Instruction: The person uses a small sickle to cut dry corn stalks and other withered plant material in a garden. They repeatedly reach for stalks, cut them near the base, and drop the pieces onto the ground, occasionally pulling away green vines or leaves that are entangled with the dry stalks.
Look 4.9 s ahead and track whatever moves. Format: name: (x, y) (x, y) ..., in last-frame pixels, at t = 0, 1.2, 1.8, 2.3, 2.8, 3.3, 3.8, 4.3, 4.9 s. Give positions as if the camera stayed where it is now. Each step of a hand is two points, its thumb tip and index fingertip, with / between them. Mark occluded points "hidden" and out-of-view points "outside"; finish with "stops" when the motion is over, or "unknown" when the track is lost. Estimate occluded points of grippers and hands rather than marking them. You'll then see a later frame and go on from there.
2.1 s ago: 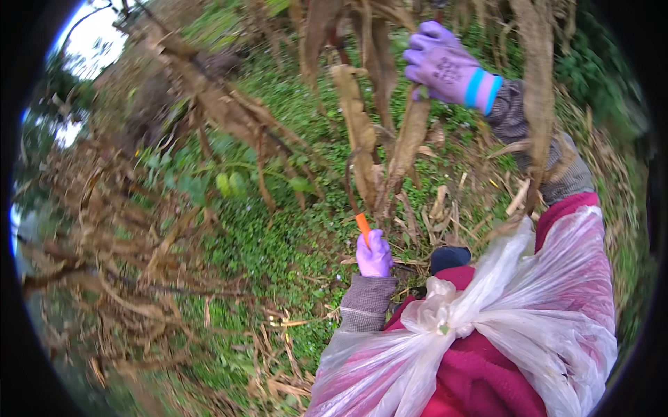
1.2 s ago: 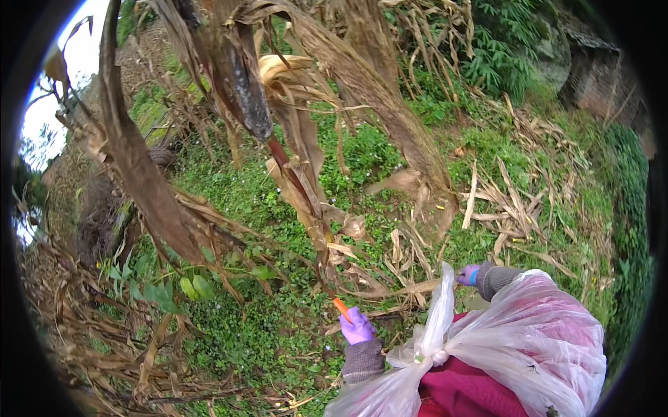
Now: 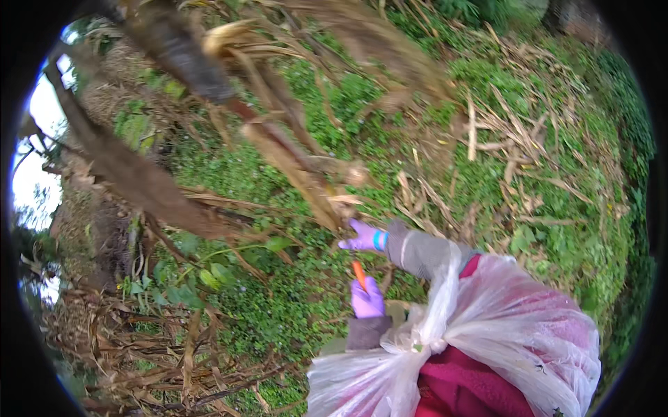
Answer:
sickle with orange handle: (354, 261) (317, 275) (316, 308) (328, 332) (374, 256) (341, 290) (346, 262) (326, 292) (302, 238)
left hand: (369, 278)/(364, 280) (336, 285)/(343, 285) (334, 315)/(341, 316) (345, 337)/(349, 337) (379, 276)/(372, 279) (353, 305)/(353, 309) (359, 275)/(364, 277) (342, 305)/(343, 308) (308, 255)/(319, 255)
right hand: (339, 245)/(347, 218) (541, 268)/(544, 265) (375, 226)/(383, 201) (381, 238)/(382, 233) (390, 236)/(391, 234) (463, 231)/(463, 227) (323, 226)/(335, 196) (351, 234)/(354, 230) (328, 224)/(331, 220)

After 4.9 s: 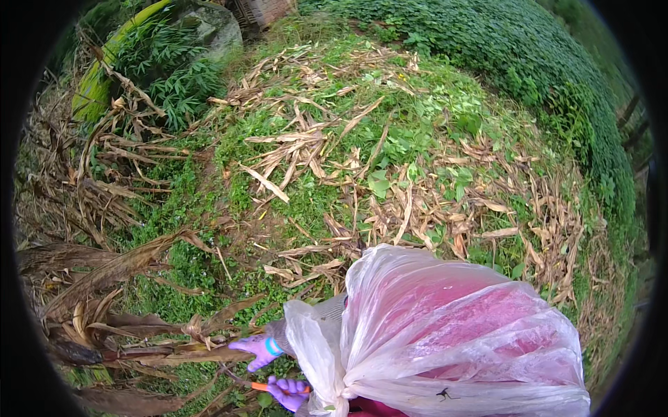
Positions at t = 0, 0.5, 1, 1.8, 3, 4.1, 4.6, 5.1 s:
sickle with orange handle: (250, 385) outside (278, 367) (278, 374) (327, 380) (307, 352) (341, 325) (309, 365)
narrow dry corn leaf: hidden hidden hidden hidden (263, 337) (279, 333) (286, 322) (284, 230)
left hand: (267, 387)/(272, 380) (290, 408)/(285, 405) (294, 370)/(295, 371) (290, 369)/(296, 367) (338, 378)/(345, 372) (314, 354)/(316, 346) (354, 334)/(361, 324) (326, 363)/(330, 359)
right hand: (251, 360)/(252, 355) (249, 375)/(252, 371) (275, 364)/(282, 358) (299, 273)/(283, 259) (293, 242)/(295, 235) (317, 343)/(323, 340) (324, 280)/(329, 277) (313, 217)/(311, 212)

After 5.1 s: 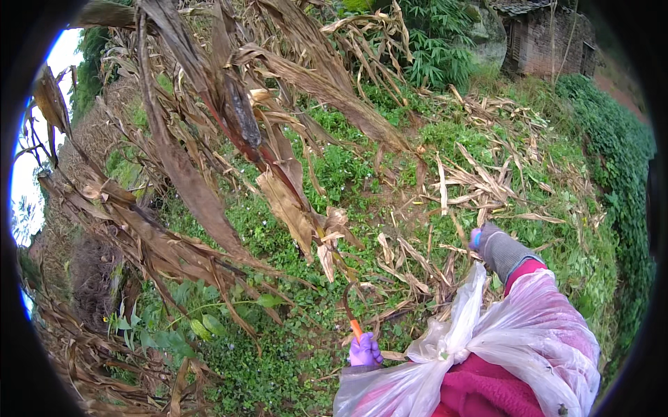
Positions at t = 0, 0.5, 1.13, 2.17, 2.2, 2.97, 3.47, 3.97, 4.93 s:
sickle with orange handle: (353, 320) (358, 304) (331, 293) (362, 237) (367, 237) (339, 285) (356, 290) (375, 315) (446, 230)
dry corn stalk with yellow-green stem: (271, 156) (271, 156) (271, 156) (350, 115) (356, 117) (429, 184) (447, 187) (480, 147) (457, 248)
left hand: (365, 333)/(369, 334) (371, 321)/(372, 326) (346, 313)/(334, 301) (380, 265)/(382, 262) (382, 266)/(384, 264) (341, 294)/(349, 299) (366, 299)/(361, 297) (374, 322)/(369, 319) unknown
right hand: (472, 246)/(473, 241) (302, 124)/(305, 70) (381, 279)/(387, 279) (367, 145)/(362, 132) (374, 146)/(371, 133) (387, 208)/(404, 199) (403, 219)/(422, 209) (459, 153)/(470, 169) (433, 221)/(433, 230)

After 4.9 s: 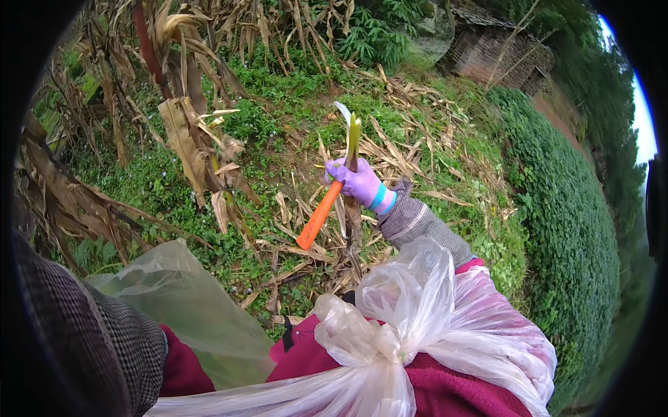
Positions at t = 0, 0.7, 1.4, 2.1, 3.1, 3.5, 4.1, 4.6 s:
sickle with orange handle: (340, 179) (335, 193) (324, 193) (290, 198) (303, 191) (269, 278) (315, 216) (277, 261)
dry corn stalk with yellow-green stem: (353, 198) (343, 202) (339, 202) (305, 189) (366, 151) (404, 116) (378, 125) (373, 106)
right hand: (327, 168)/(327, 179) (321, 176)/(322, 190) (318, 175)/(316, 184) (275, 184)/(275, 190) (387, 108)/(362, 124) (458, 70)/(435, 80) (441, 73)/(427, 83) (370, 114)/(371, 107)

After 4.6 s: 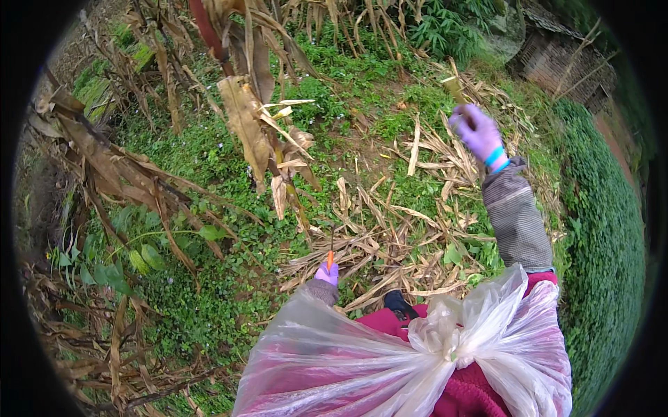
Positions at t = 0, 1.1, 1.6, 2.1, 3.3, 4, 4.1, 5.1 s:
sickle with orange handle: (331, 251) (316, 253) (294, 311) (308, 311) (316, 334) (252, 204) (259, 201) (243, 163)
dry corn stalk with red stem: (207, 31) (207, 31) (207, 31) (207, 31) (207, 31) (207, 31) (207, 31) (244, 10)
yellow-green lower corn stalk: (294, 203) (346, 173) (301, 225) (301, 225) (396, 224) (388, 198) hidden hidden
left hand: (335, 265)/(330, 266) (324, 272)/(326, 280) (302, 325)/(306, 330) (315, 320)/(315, 321) (325, 336)/(326, 339) (269, 219)/(272, 224) (278, 214)/(280, 219) (276, 204)/(281, 205)
right hand: (458, 120)/(459, 112) (344, 193)/(352, 184) (353, 213)/(351, 204) (321, 220)/(324, 214) (425, 222)/(436, 221) (393, 189)/(394, 190) (375, 179)/(374, 178) (254, 38)/(253, 23)

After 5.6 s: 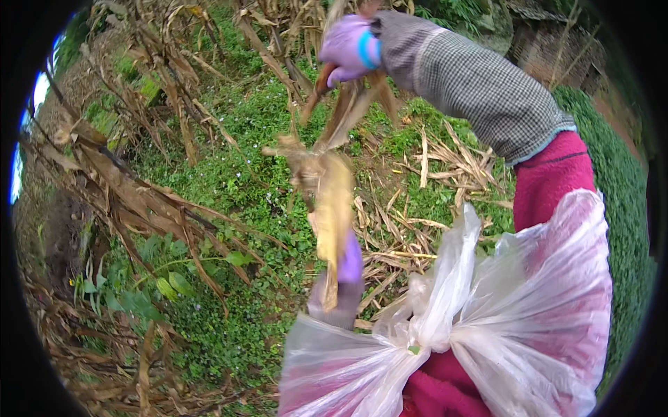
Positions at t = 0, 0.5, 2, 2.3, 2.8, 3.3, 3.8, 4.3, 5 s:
sickle with orange handle: (278, 216) (287, 241) (376, 302) (378, 304) (377, 281) (345, 246) (344, 239) (322, 264) (301, 261)
dry corn stalk with red stem: (339, 57) (378, 189) (419, 281) (420, 284) (413, 259) (412, 257) (401, 236) (416, 226) (447, 204)
left hand: (351, 219)/(353, 219) (314, 255)/(303, 247) (362, 315)/(363, 307) (367, 312)/(365, 304) (377, 294)/(369, 294) (346, 257)/(337, 254) (350, 242)/(364, 239) (335, 275)/(329, 277) (323, 274)/(322, 274)
right hand: (335, 75)/(352, 61) (358, 197)/(370, 190) (409, 294)/(418, 287) (415, 291)/(419, 298) (405, 270)/(420, 275) (409, 266)/(420, 259) (381, 250)/(383, 251) (395, 239)/(404, 235) (403, 249)/(393, 226)

